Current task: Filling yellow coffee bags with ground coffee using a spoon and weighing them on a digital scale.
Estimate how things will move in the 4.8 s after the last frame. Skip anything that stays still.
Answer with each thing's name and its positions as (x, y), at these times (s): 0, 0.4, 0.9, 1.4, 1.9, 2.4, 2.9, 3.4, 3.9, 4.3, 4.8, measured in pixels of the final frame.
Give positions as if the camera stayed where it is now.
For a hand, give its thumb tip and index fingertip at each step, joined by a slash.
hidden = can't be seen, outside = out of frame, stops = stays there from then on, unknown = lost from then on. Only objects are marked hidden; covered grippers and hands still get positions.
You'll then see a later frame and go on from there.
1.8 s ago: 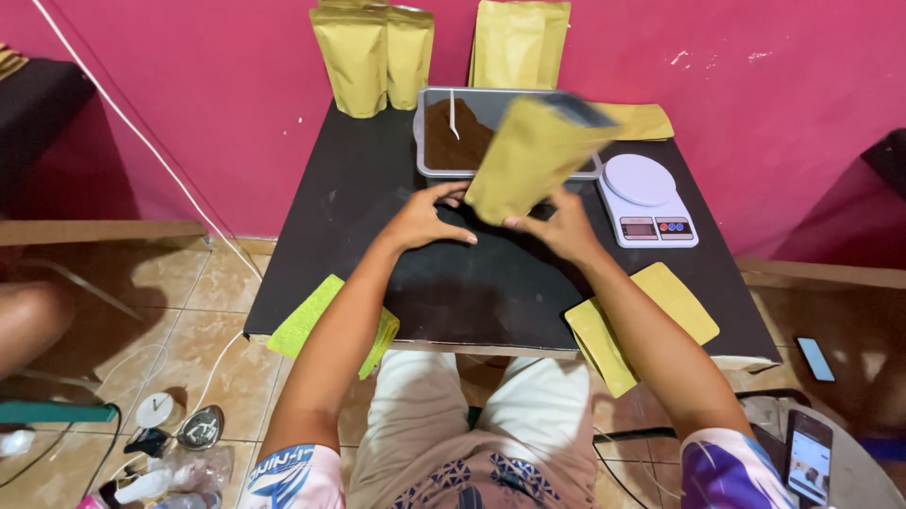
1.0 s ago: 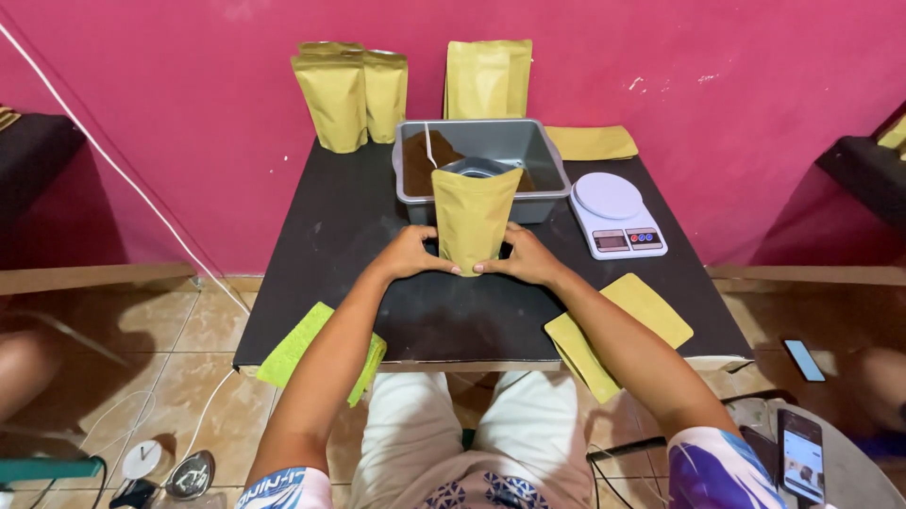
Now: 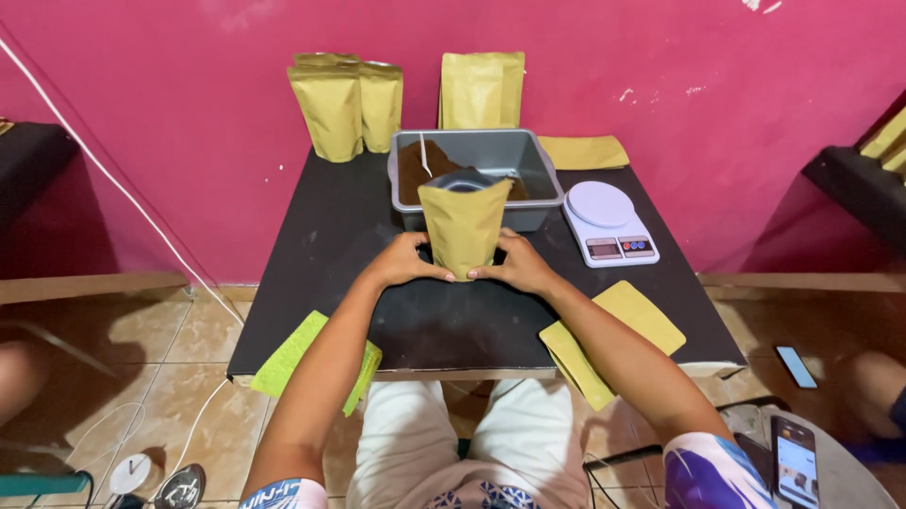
open yellow coffee bag: (464, 228) (472, 230) (465, 224) (466, 232) (461, 230) (461, 235) (457, 230) (465, 231) (473, 234) (475, 233) (494, 218)
right hand: (470, 277)/(475, 249) (476, 280)/(480, 255) (471, 283)/(475, 252) (474, 282)/(477, 257) (472, 285)/(475, 256) (471, 286)/(472, 261) (470, 285)/(473, 257) (473, 285)/(473, 256) (482, 277)/(484, 228) (477, 294)/(476, 242) (479, 282)/(482, 248)

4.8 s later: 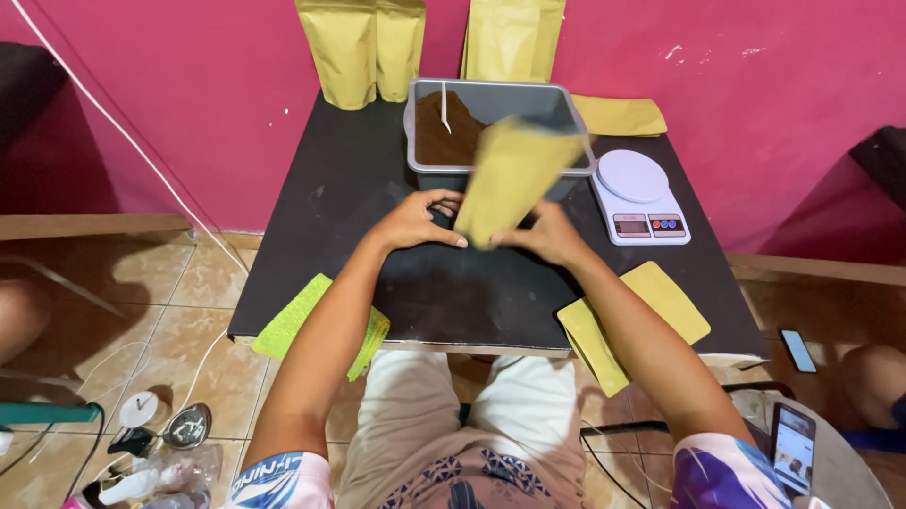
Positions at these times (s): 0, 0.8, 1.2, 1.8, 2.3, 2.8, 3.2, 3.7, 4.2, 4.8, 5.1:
open yellow coffee bag: (514, 178) (485, 203) (485, 206) (496, 189) (498, 184) (490, 194) (485, 192) (552, 157) (478, 191) (489, 197) (492, 187)
left hand: (462, 248)/(465, 205) (463, 226)/(457, 214) (462, 220)/(465, 217) (444, 227)/(459, 208) (447, 223)/(460, 199) (465, 248)/(465, 206) (460, 253)/(473, 204) (458, 247)/(463, 195) (449, 222)/(449, 207) (459, 248)/(465, 212) (450, 233)/(458, 205)
right hand: (494, 246)/(499, 210) (492, 265)/(486, 202) (496, 263)/(483, 202) (490, 250)/(494, 209) (495, 243)/(497, 220) (504, 229)/(502, 205) (483, 253)/(484, 200) (504, 217)/(519, 193) (494, 241)/(494, 204) (486, 254)/(491, 210) (486, 241)/(494, 212)

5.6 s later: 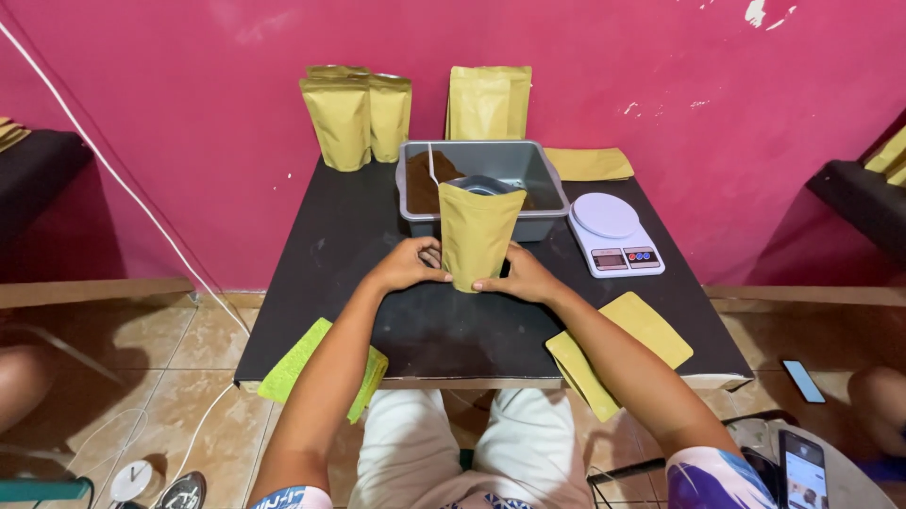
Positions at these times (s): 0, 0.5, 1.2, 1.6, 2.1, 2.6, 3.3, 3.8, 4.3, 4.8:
open yellow coffee bag: (477, 233) (469, 244) (486, 237) (485, 227) (469, 246) (467, 250) (459, 250) (477, 241) stops
left hand: (448, 281)/(447, 258) (447, 273)/(456, 257) (439, 261)/(441, 246) (448, 275)/(450, 260) (447, 265)/(442, 258) (446, 268)/(441, 259) (440, 264)/(438, 254) (441, 261)/(438, 253) (467, 309)/(461, 259) (447, 295)/(455, 262)
right hand: (477, 292)/(478, 260) (476, 296)/(476, 227) (483, 289)/(484, 256) (491, 279)/(492, 252) (475, 295)/(478, 229) (482, 300)/(469, 244) (484, 297)/(477, 264) (486, 295)/(485, 268) (493, 276)/(490, 245) (479, 301)/(476, 265)

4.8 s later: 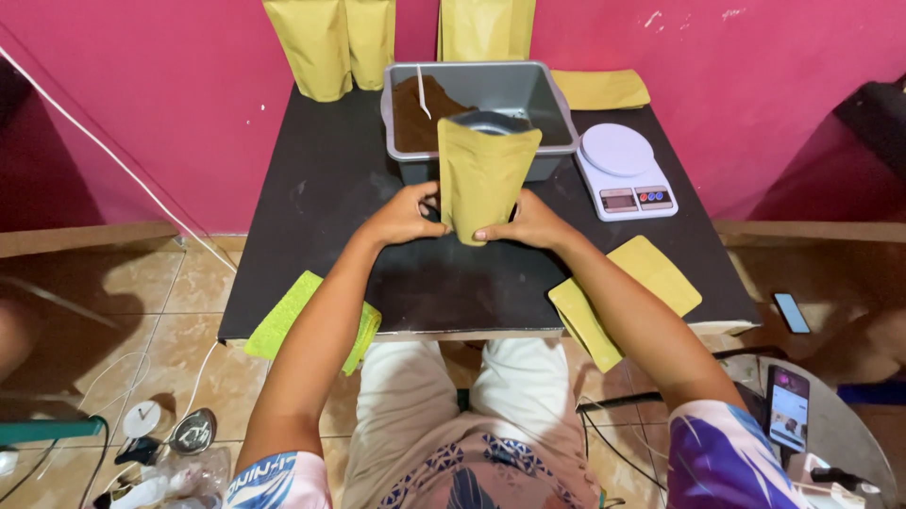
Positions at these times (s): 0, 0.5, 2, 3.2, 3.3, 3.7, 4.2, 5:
open yellow coffee bag: (483, 177) (482, 186) (537, 132) (460, 192) (463, 185) (560, 127) (488, 159) (493, 162)
left hand: (444, 235)/(454, 199) (427, 207)/(440, 178) (428, 230)/(438, 192) (429, 240)/(442, 190) (426, 235)/(439, 193) (421, 212)/(435, 184) (450, 234)/(445, 213) (429, 224)/(445, 184)
right hand: (479, 242)/(476, 203) (483, 238)/(481, 199) (493, 206)/(502, 178) (473, 249)/(468, 211) (474, 239)/(473, 208) (501, 197)/(516, 166) (482, 208)/(498, 175) (485, 219)/(491, 196)

